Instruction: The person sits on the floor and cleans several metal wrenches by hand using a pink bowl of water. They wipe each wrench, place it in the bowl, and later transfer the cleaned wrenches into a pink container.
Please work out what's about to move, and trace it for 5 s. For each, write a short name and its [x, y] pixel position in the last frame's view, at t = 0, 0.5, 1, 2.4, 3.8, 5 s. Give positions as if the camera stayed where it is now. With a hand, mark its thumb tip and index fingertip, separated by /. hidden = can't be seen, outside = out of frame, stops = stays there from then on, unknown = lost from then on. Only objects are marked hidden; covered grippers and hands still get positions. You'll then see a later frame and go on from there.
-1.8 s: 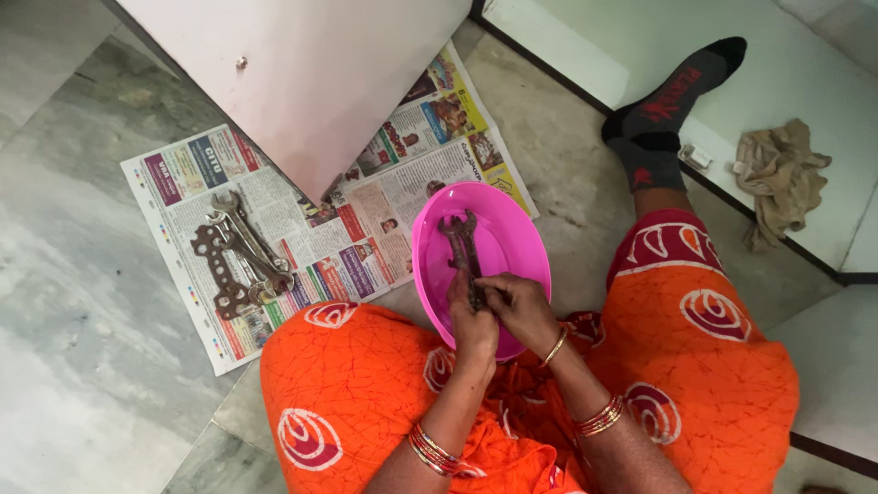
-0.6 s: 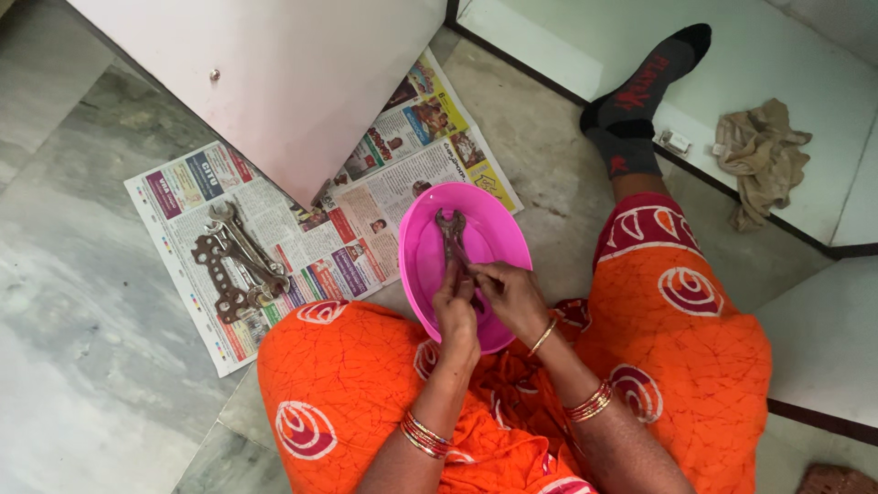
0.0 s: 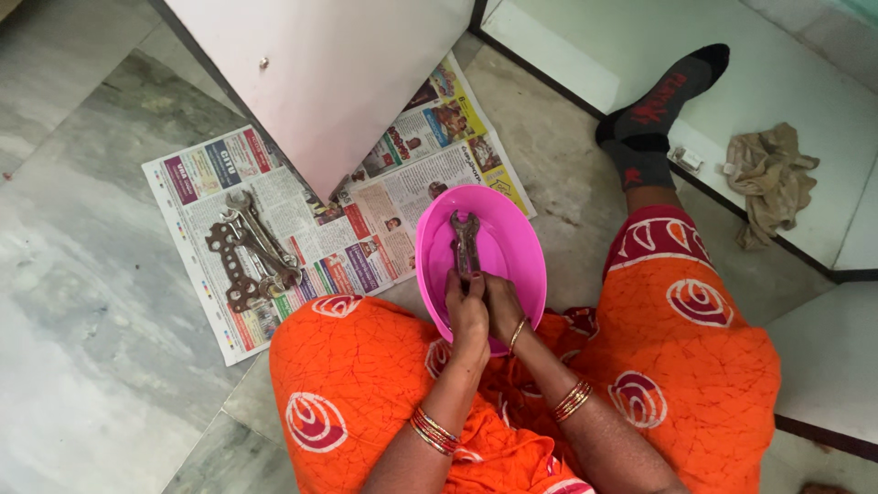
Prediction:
pink plastic bowl: [480, 268] [480, 268] [480, 268] [481, 268] [487, 266] [491, 251]
large tarnished steel wrench: [468, 258] [466, 258] [467, 260] [456, 271] [446, 263] [446, 263]
left hand: [477, 274]/[460, 265] [476, 276]/[446, 266] [476, 276]/[458, 252] [424, 259]/[420, 241] [436, 258]/[421, 236] [309, 263]/[291, 244]
right hand: [471, 292]/[464, 277] [470, 300]/[466, 282] [469, 280]/[463, 260] [464, 269]/[479, 259] [532, 239]/[533, 214] [312, 258]/[298, 245]

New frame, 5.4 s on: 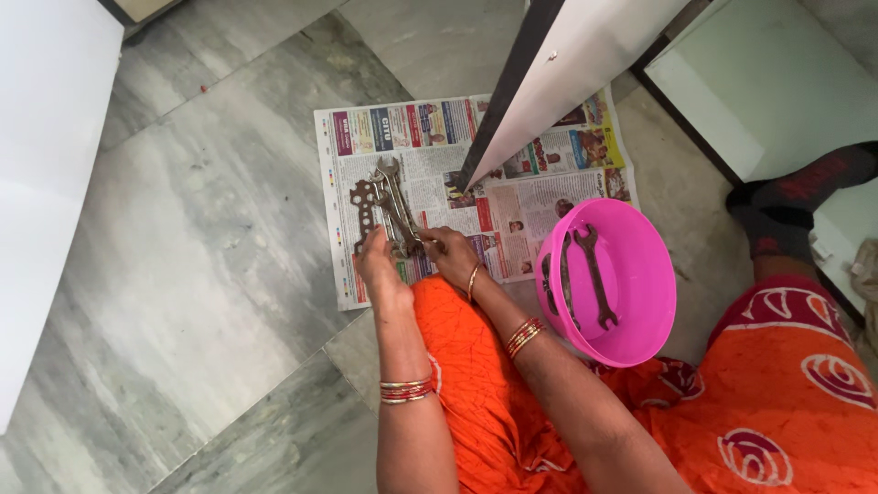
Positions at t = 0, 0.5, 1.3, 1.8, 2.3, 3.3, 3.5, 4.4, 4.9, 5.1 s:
medium dark wrench: [403, 213] [400, 213] [409, 225] [422, 235] [524, 237] [590, 284] [586, 282] [582, 272] [580, 285] [580, 285]
left hand: [381, 229]/[379, 225] [400, 226]/[401, 226] [404, 230]/[410, 234] [420, 234]/[417, 228] [560, 279]/[540, 249] [630, 319]/[633, 308] [636, 317]/[635, 313] [643, 310]/[598, 273] [521, 252]/[492, 231] [461, 235]/[444, 227]
right hand: [428, 246]/[421, 233] [427, 250]/[420, 233] [426, 250]/[420, 238] [431, 250]/[428, 236] [552, 285]/[548, 259] [619, 314]/[611, 306] [613, 319]/[606, 306] [606, 299]/[592, 278] [496, 260]/[493, 233] [458, 258]/[456, 234]

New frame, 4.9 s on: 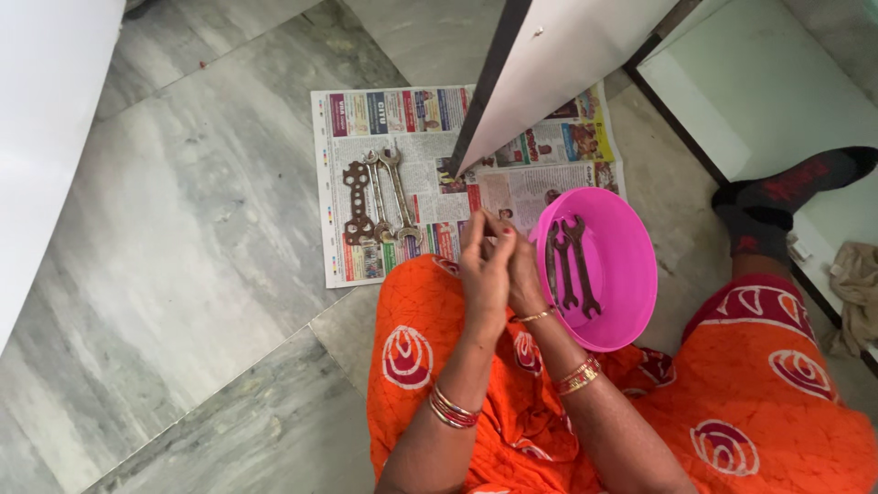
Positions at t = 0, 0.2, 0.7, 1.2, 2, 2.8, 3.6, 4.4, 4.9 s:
large steel open-ended wrench: [399, 195] [399, 195] [399, 195] [412, 202] [430, 211] [667, 262] [612, 283] [601, 278] [598, 278]
left hand: [511, 230]/[485, 212] [454, 214]/[438, 208] [399, 217]/[400, 215] [406, 226]/[410, 224] [432, 227]/[425, 216] [710, 292]/[696, 288] [633, 329]/[636, 310] [604, 345]/[611, 322] [608, 344]/[609, 330]
right hand: [487, 242]/[486, 216] [451, 240]/[450, 217] [436, 242]/[431, 234] [437, 241]/[434, 229] [448, 236]/[443, 229] [719, 301]/[694, 287] [638, 318]/[626, 304] [621, 323]/[612, 310] [616, 320]/[604, 305]

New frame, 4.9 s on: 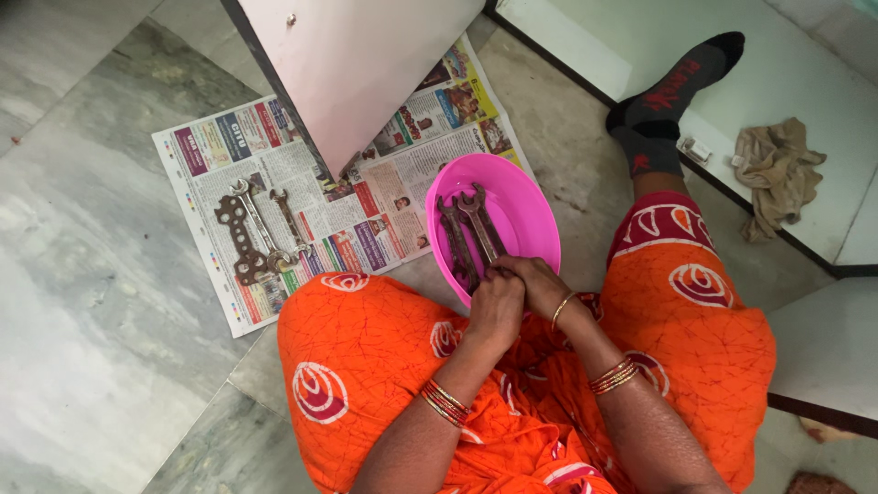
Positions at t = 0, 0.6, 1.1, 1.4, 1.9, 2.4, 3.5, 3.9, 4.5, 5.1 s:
small steel wrench: [289, 220] [289, 220] [289, 220] [289, 220] [289, 220] [299, 218] [454, 187] [520, 240] [514, 228] [511, 222]
left hand: [509, 299]/[507, 285] [503, 287]/[504, 266] [412, 228]/[403, 218] [340, 228]/[340, 223] [278, 230]/[268, 225] [299, 229]/[297, 235] [456, 198]/[456, 210] [543, 254]/[531, 245] [526, 255]/[538, 244] [521, 256]/[530, 243]
right hand: [505, 276]/[493, 264] [510, 271]/[494, 248] [413, 242]/[408, 212] [354, 245]/[341, 219] [315, 241]/[307, 226] [308, 250]/[297, 234] [465, 230]/[460, 209] [544, 263]/[526, 241] [526, 253]/[521, 241] [520, 256]/[510, 241]

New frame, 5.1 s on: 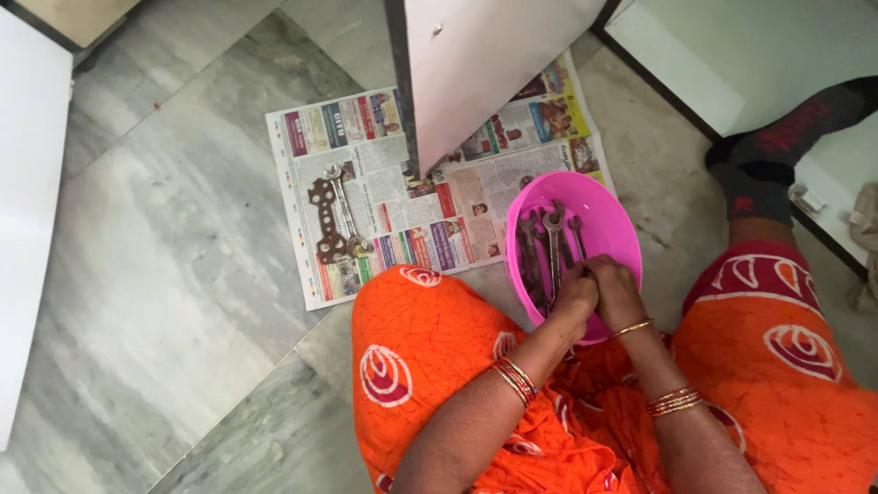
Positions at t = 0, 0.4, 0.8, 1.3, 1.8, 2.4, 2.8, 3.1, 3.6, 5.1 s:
shiny silver wrench: [346, 210] [346, 210] [346, 210] [346, 210] [346, 210] [370, 218] [374, 214] [391, 199] [608, 252] [595, 256]
left hand: [589, 278]/[600, 266] [590, 268]/[591, 250] [549, 238]/[541, 213] [400, 208]/[394, 191] [352, 246]/[346, 233] [373, 254]/[379, 244] [382, 241]/[387, 234] [413, 233]/[416, 225] [615, 307]/[618, 288] [620, 294]/[620, 282]
right hand: [590, 278]/[581, 261] [590, 272]/[582, 248] [539, 252]/[540, 216] [424, 248]/[416, 226] [384, 244]/[374, 224] [388, 251]/[387, 237] [392, 244]/[387, 230] [417, 237]/[412, 221] [635, 305]/[630, 282] [622, 294]/[614, 265]

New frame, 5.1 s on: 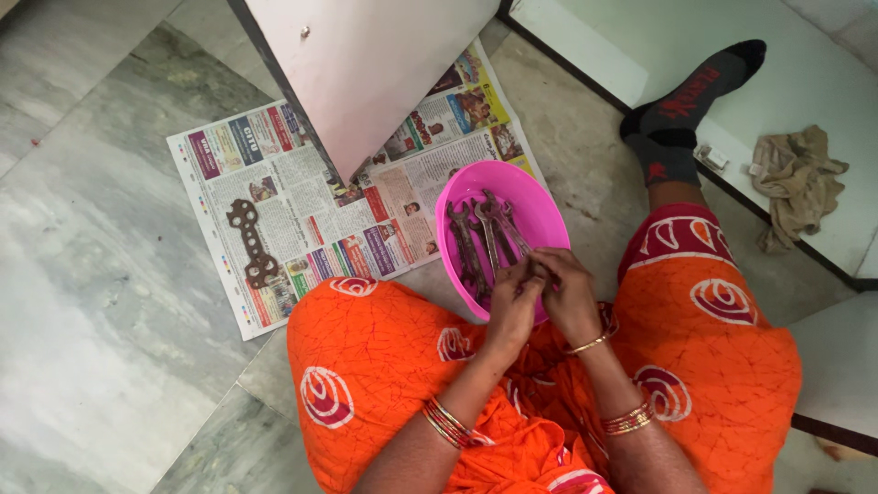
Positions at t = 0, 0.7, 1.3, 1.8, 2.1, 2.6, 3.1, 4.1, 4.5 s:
shiny silver wrench: [516, 243] [492, 246] [483, 245] [478, 246] stops
left hand: [541, 277]/[541, 265] [538, 286]/[504, 260] [531, 283]/[500, 267] [534, 287]/[504, 274] [533, 286]/[498, 272] [515, 277]/[493, 245] [356, 244]/[350, 227] [275, 267]/[256, 254] [285, 263]/[278, 251]
right hand: [545, 276]/[533, 250] [522, 277]/[512, 258] [511, 296]/[503, 270] [506, 298]/[502, 278] [509, 299]/[502, 284] [498, 279]/[494, 254] [356, 268]/[348, 237] [308, 277]/[282, 246] [296, 278]/[284, 252]

